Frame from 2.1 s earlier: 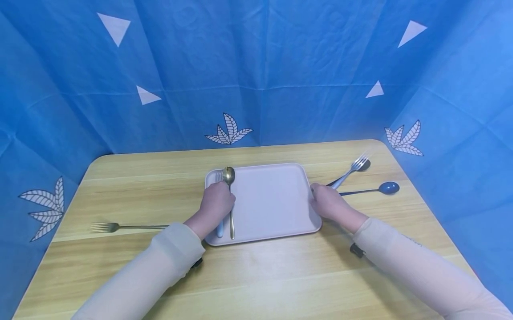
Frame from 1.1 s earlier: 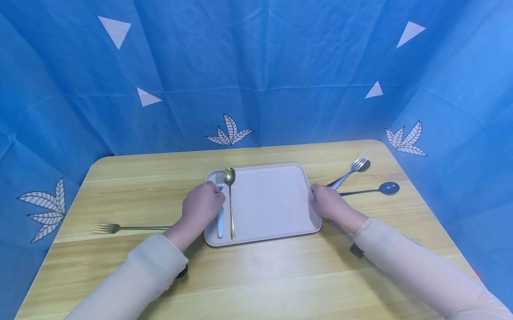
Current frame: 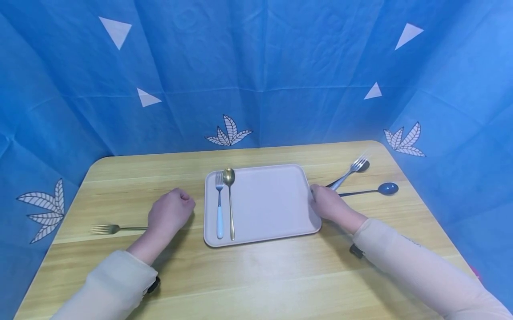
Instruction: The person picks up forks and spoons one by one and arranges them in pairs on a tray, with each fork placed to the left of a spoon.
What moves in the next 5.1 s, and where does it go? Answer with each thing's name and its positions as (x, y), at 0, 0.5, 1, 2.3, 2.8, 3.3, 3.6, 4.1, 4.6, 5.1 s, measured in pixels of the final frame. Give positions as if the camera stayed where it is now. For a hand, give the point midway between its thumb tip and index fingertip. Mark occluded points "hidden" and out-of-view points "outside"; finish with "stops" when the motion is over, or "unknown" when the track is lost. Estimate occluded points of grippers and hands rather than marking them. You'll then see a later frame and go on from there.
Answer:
gold fork: (135, 228) (135, 228) (135, 228) (135, 228) (136, 228) (137, 226) (141, 224) (146, 222) (150, 223) (146, 226)
left hand: (184, 202) (169, 211) (155, 218) (126, 231) (123, 232) (124, 230) (127, 228) (134, 223) (139, 223) (139, 222)

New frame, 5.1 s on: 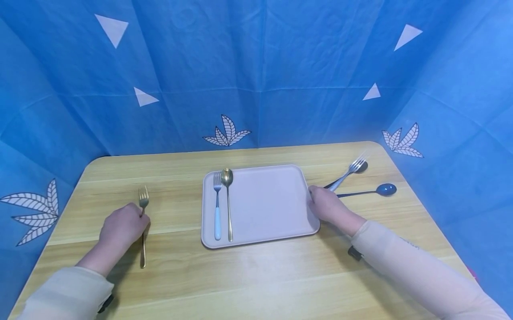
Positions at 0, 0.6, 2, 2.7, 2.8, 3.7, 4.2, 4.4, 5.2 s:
gold fork: (143, 227) (146, 228) (156, 224) (163, 222) (166, 222) (183, 217) (195, 215) (202, 214) (218, 211)
left hand: (136, 223) (138, 222) (152, 216) (161, 212) (164, 211) (181, 206) (193, 204) (201, 203) (217, 201)

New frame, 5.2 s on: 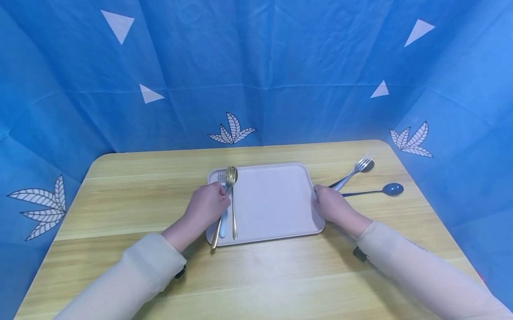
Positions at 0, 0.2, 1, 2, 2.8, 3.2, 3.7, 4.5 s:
gold fork: (222, 209) (225, 209) (236, 208) (248, 206) (254, 204) (256, 203) stops
left hand: (222, 199) (224, 198) (232, 199) (244, 200) (250, 198) stops

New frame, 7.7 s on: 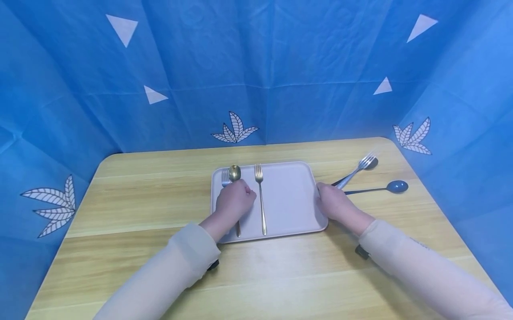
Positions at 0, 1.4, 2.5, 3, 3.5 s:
left hand: (246, 197) (209, 195) (210, 202) (209, 207) (208, 207)

